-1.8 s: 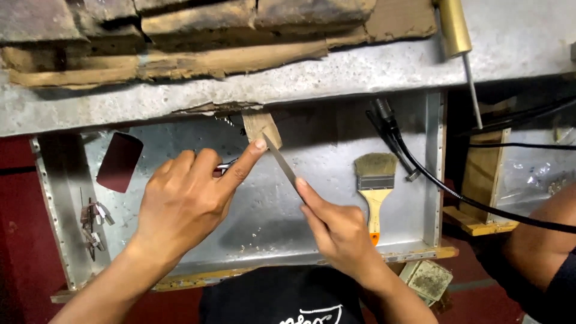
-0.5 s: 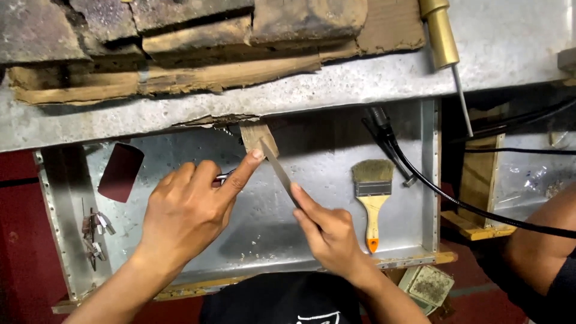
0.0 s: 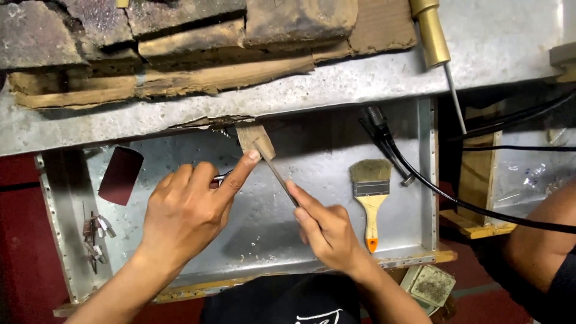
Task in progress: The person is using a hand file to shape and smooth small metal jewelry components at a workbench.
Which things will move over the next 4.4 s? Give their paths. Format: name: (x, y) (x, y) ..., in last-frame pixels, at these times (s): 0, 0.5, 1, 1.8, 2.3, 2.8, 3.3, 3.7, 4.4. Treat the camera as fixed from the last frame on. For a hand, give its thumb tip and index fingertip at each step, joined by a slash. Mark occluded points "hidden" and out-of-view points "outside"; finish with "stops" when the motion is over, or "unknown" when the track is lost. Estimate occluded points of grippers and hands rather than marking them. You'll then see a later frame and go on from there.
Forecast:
steel hand file: (283, 184) (284, 189) (286, 174) (300, 173) (281, 181) (286, 184) (280, 181) (280, 179) (290, 185)
tiny silver jewelry piece: hidden hidden (263, 162) (273, 182) hidden hidden hidden hidden hidden
left hand: (208, 178)/(254, 154) (206, 179)/(255, 156) (236, 187)/(251, 163) (243, 211)/(260, 185) (217, 181)/(255, 157) (209, 178)/(255, 154) (215, 177)/(255, 156) (210, 176)/(255, 156) (217, 176)/(253, 158)
right hand: (300, 212)/(291, 184) (295, 214)/(289, 186) (299, 210)/(298, 175) (296, 208)/(299, 176) (294, 209)/(292, 184) (301, 215)/(299, 190) (294, 213)/(292, 187) (296, 211)/(294, 186) (306, 215)/(303, 190)

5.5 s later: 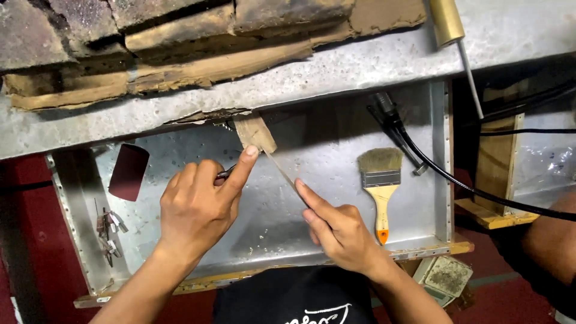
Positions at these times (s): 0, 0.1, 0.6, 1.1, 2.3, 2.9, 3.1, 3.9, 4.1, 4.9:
steel hand file: (292, 184) (288, 182) (324, 184) (323, 190) (323, 177) (286, 185) (284, 166) (288, 183) (286, 174) (336, 168)
small dark-handled pliers: (222, 176) (222, 175) (256, 248) (259, 248) (275, 233) (232, 182) (238, 177) hidden hidden (239, 210)
tiny silver jewelry piece: hidden hidden (292, 217) (301, 221) (293, 214) (252, 153) (254, 151) (255, 151) (255, 151) (287, 198)
left hand: (213, 173)/(253, 153) (211, 175)/(251, 152) (260, 260)/(285, 212) (255, 259)/(282, 216) (263, 257)/(280, 211) (238, 194)/(247, 151) (238, 194)/(250, 151) (235, 193)/(248, 152) (236, 191)/(248, 151) (246, 222)/(263, 177)
right hand: (308, 214)/(299, 183) (305, 214)/(297, 183) (305, 218)/(302, 202) (307, 221)/(303, 215) (303, 215)/(296, 205) (297, 220)/(296, 190) (293, 205)/(293, 173) (296, 216)/(296, 187) (294, 209)/(295, 179) (317, 207)/(325, 175)

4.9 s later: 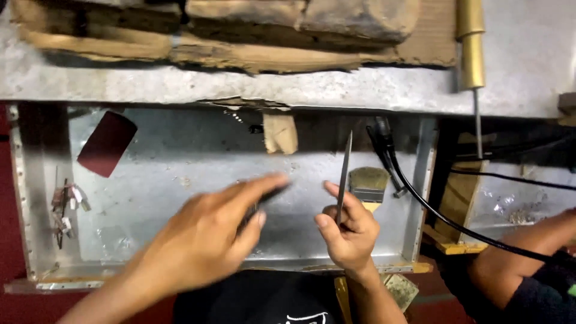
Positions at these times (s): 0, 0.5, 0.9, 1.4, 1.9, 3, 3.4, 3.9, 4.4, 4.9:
steel hand file: (344, 180) (357, 199) (352, 192) (305, 177) (304, 176) (294, 161) (301, 173) (296, 168) (307, 182) (297, 172)
small dark-handled pliers: (256, 206) (273, 250) (271, 250) (249, 170) (249, 161) stops
tiny silver jewelry piece: (303, 201) (315, 231) (312, 225) (290, 152) (290, 145) stops
left hand: (262, 220)/(286, 177) (260, 267)/(305, 223) (267, 263)/(303, 220) (234, 168)/(278, 146) (235, 160)/(279, 134) (231, 161)/(280, 134) stops
right hand: (319, 215)/(330, 185) (321, 231)/(317, 224) (317, 227)/(314, 217) (314, 213)/(319, 191) (314, 204)/(317, 189) (304, 195)/(306, 174) (311, 203)/(316, 185) (307, 199)/(309, 181) (314, 211)/(318, 192) (308, 203)/(310, 184)

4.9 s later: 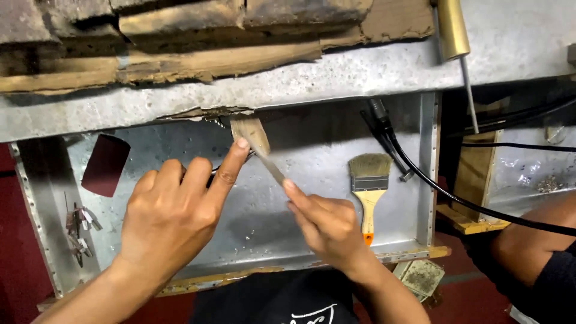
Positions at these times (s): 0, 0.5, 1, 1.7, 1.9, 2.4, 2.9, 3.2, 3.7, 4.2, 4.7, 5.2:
steel hand file: (276, 173) (275, 173) (287, 180) (295, 167) (283, 182) (271, 170) (278, 179) (274, 178) (266, 174) (259, 169) (274, 179) (258, 174)
small dark-handled pliers: (215, 171) (215, 170) (214, 171) (202, 179) (207, 177) (206, 175) (201, 177) (196, 174) (196, 174) (198, 175) (197, 177) (192, 182)
tiny silver jewelry piece: (255, 150) (254, 151) (255, 152) (247, 147) (250, 148) (248, 150) (245, 153) (241, 149) (241, 150) (240, 151) (240, 151) (267, 191)
left hand: (197, 171)/(243, 139) (198, 168)/(244, 140) (196, 168)/(243, 141) (206, 175)/(235, 149) (200, 173)/(241, 151) (191, 172)/(238, 146) (179, 176)/(235, 146) (188, 169)/(230, 142) (169, 172)/(229, 142) (180, 172)/(227, 143) (177, 175)/(228, 143) (200, 177)/(222, 149)
right hand: (294, 203)/(289, 184) (289, 203)/(287, 184) (302, 205)/(300, 189) (307, 203)/(310, 174) (299, 213)/(296, 190) (290, 210)/(283, 180) (298, 215)/(293, 191) (297, 213)/(292, 193) (287, 210)/(282, 187) (280, 207)/(276, 181) (294, 214)/(288, 193) (284, 210)/(277, 185)

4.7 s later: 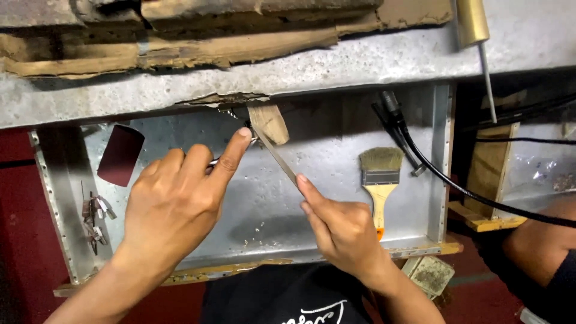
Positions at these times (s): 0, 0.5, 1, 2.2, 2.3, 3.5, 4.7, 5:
steel hand file: (287, 168) (272, 163) (321, 176) (307, 175) (297, 165) (294, 170) (294, 164) (296, 163)
small dark-handled pliers: (213, 164) (208, 169) (262, 249) (229, 163) (229, 162) (232, 164) stops
tiny silver jewelry piece: (255, 140) (281, 180) (307, 220) (270, 136) (267, 139) hidden (268, 140) (269, 140)
left hand: (194, 162)/(244, 131) (216, 165)/(238, 137) (264, 268)/(291, 219) (214, 159)/(261, 128) (212, 159)/(258, 129) (214, 167)/(260, 131) stops
right hand: (307, 204)/(302, 182) (297, 199)/(291, 174) (306, 221)/(303, 213) (328, 211)/(325, 189) (318, 195)/(311, 178) (327, 196)/(305, 185) (328, 192)/(303, 178) (324, 191)/(307, 178)

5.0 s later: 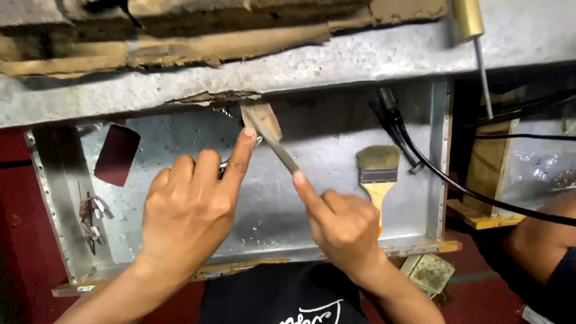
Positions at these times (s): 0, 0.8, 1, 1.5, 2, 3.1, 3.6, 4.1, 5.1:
steel hand file: (288, 162) (288, 166) (292, 173) (280, 158) (289, 162) (332, 168) (288, 167) (292, 166) (299, 164)
small dark-handled pliers: (224, 166) (221, 168) (223, 165) (228, 164) (228, 162) (258, 246) hidden hidden hidden
tiny silver jewelry piece: (259, 140) hidden hidden hidden hidden (307, 218) (253, 139) (254, 137) (262, 149)
left hand: (203, 170)/(248, 130) (196, 174)/(246, 133) (198, 170)/(252, 143) (200, 171)/(257, 140) (202, 167)/(257, 138) (257, 263)/(290, 220) (226, 182)/(245, 133) (225, 179)/(249, 130) (242, 194)/(253, 146)
right hand: (317, 189)/(299, 177) (311, 201)/(307, 178) (314, 212)/(310, 184) (303, 194)/(297, 171) (312, 197)/(308, 170) (310, 218)/(311, 209) (302, 206)/(301, 176) (308, 204)/(306, 176) (298, 210)/(304, 186)

